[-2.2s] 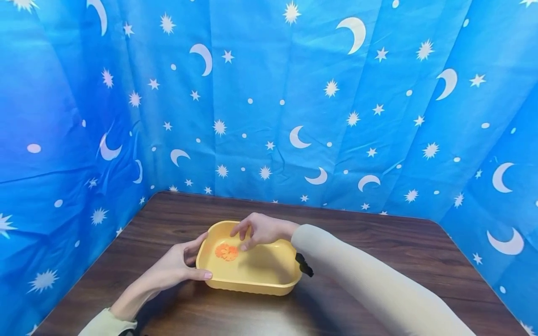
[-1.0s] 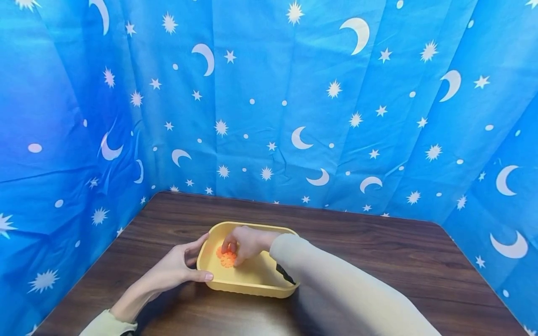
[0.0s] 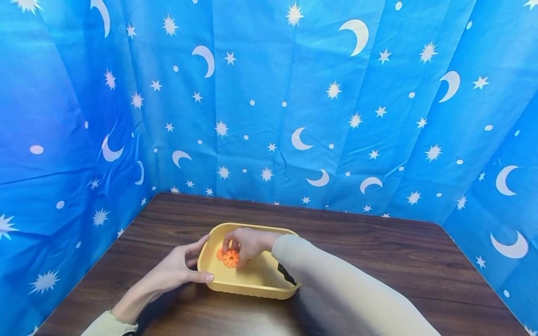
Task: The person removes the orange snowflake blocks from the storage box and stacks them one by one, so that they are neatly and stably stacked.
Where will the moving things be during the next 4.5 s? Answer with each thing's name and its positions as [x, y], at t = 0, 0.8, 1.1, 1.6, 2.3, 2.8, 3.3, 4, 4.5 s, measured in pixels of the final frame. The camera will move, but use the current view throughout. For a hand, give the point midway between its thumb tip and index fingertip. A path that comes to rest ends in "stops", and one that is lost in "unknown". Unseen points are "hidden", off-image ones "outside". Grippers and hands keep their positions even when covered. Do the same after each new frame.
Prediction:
light orange snowflake block: [231, 259] [231, 258] [234, 254] [241, 255] [252, 254] [262, 253] [291, 252] [335, 258] [348, 264]
right hand: [236, 261] [236, 259] [240, 256] [247, 256] [256, 255] [266, 253] [294, 253] [337, 258] [351, 264]

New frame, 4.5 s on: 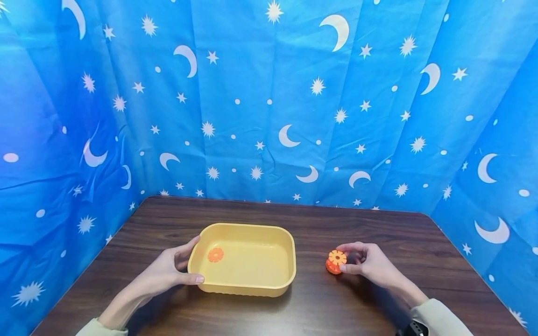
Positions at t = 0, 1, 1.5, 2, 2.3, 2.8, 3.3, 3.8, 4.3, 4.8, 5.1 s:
right hand: [341, 258] [340, 263] [340, 262] [334, 252] [319, 246] [289, 248] [264, 248] [237, 250] [235, 252] [232, 245] [227, 250]

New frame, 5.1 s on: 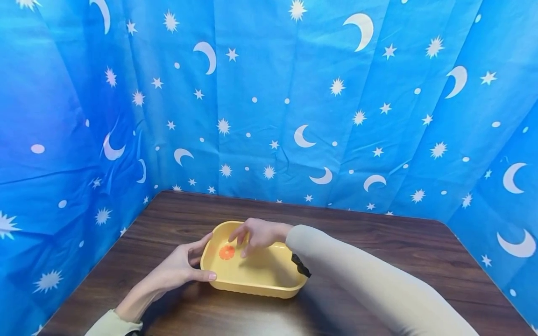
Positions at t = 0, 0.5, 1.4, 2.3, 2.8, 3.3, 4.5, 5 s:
deep orange snowflake block: [227, 252] [226, 254] [241, 264] [251, 265] [250, 264] [250, 263] [264, 254] [277, 253]
right hand: [239, 249] [232, 255] [248, 263] [259, 263] [257, 264] [256, 262] [270, 255] [284, 254]

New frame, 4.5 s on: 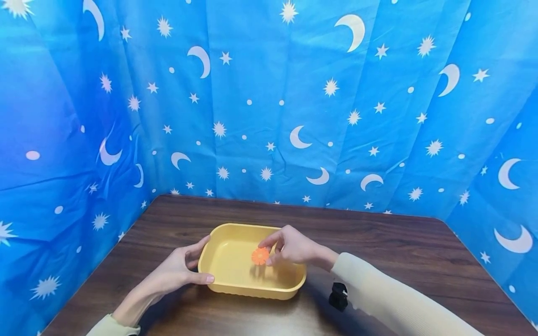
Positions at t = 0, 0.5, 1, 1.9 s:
deep orange snowflake block: [261, 256] [274, 254] [294, 250] [341, 258]
right hand: [267, 256] [280, 255] [301, 251] [346, 258]

